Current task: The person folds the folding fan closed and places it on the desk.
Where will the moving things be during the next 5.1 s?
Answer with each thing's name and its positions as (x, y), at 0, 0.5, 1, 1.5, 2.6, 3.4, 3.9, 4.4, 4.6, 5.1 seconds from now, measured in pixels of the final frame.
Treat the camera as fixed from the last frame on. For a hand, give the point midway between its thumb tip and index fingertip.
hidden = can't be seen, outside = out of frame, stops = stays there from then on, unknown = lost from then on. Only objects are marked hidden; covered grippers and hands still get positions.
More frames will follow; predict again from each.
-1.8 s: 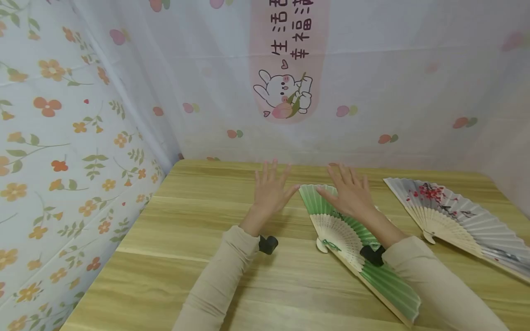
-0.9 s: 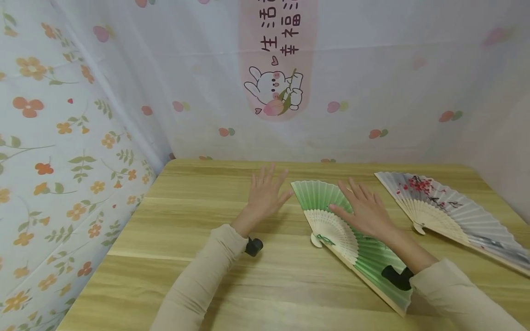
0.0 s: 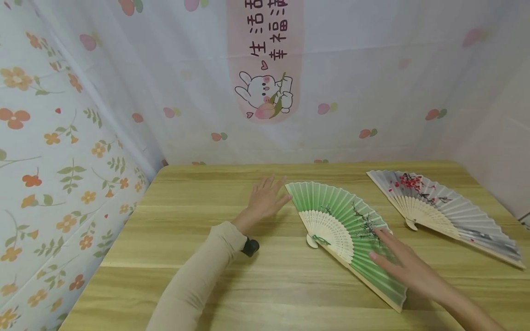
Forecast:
left hand: (291, 186) (295, 182) (295, 182) (296, 188) (295, 190) (293, 190) (289, 193) (285, 194) stops
right hand: (377, 239) (397, 250) (407, 255) (411, 260) (408, 262) (406, 264) (404, 264) (403, 262) (402, 260) (402, 256)

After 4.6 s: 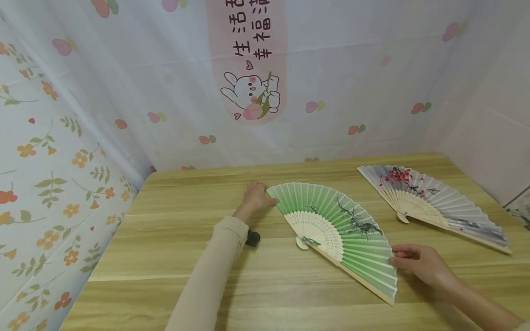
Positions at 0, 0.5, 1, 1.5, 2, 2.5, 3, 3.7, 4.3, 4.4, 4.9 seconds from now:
green folding fan: (334, 229) (333, 229) (331, 228) (325, 225) (319, 224) (317, 224) stops
left hand: (276, 195) (275, 194) (272, 196) (267, 197) (260, 200) (256, 203) (257, 202) stops
right hand: (395, 255) (395, 251) (393, 249) (387, 245) (380, 242) (377, 240) (378, 240) (380, 245) stops

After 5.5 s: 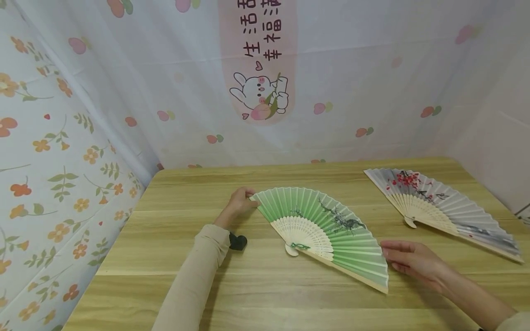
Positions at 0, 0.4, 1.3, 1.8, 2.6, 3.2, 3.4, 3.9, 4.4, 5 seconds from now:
green folding fan: (322, 228) (322, 229) (320, 229) (320, 229) (311, 226) (300, 221) (297, 220) (290, 217) (285, 214) (284, 210)
left hand: (259, 199) (261, 200) (259, 199) (257, 200) (249, 205) (236, 206) (234, 207) (227, 209) (222, 208) (221, 207)
right hand: (384, 249) (382, 250) (379, 250) (380, 247) (372, 238) (361, 228) (358, 227) (352, 222) stops

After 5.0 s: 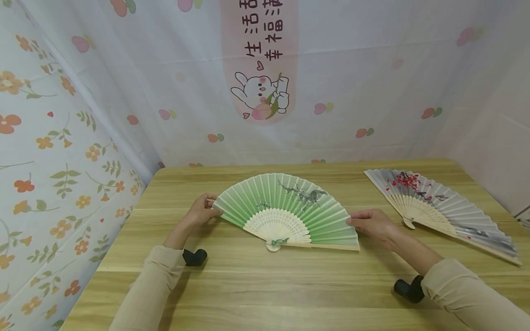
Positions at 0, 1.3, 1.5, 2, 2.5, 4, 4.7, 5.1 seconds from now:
green folding fan: (284, 210) (281, 208) (281, 207) (280, 206) (279, 204) (280, 197) (283, 191) (285, 186)
left hand: (221, 206) (218, 205) (217, 205) (216, 204) (214, 201) (216, 199) (217, 195) (217, 193)
right hand: (349, 220) (348, 215) (347, 214) (350, 217) (351, 220) (354, 214) (364, 206) (367, 201)

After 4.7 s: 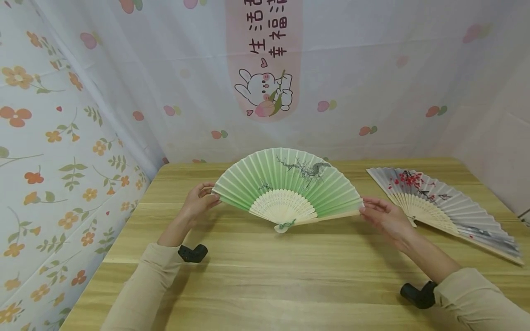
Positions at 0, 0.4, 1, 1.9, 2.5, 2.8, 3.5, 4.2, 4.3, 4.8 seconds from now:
green folding fan: (285, 188) (287, 183) (289, 176) (288, 172) (289, 171) (291, 171) (292, 172) (295, 173) stops
left hand: (220, 191) (220, 189) (219, 184) (215, 182) (216, 180) (218, 181) (218, 180) (223, 178) stops
right hand: (365, 204) (369, 198) (374, 191) (373, 186) (375, 187) (375, 186) (375, 183) (374, 179) stops

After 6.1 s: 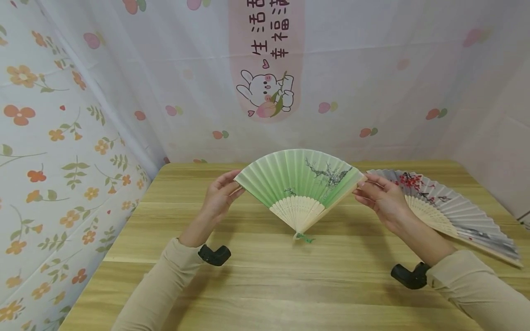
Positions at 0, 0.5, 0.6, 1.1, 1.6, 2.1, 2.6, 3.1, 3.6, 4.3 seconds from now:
green folding fan: (298, 188) (299, 190) (299, 190) (299, 195) (299, 197) (298, 198) (298, 201) stops
left hand: (243, 177) (245, 178) (245, 178) (250, 179) (255, 179) (258, 178) (262, 178) (265, 177) (267, 178) (273, 177)
right hand: (363, 179) (362, 178) (361, 178) (355, 181) (352, 180) (348, 178) (343, 177) stops

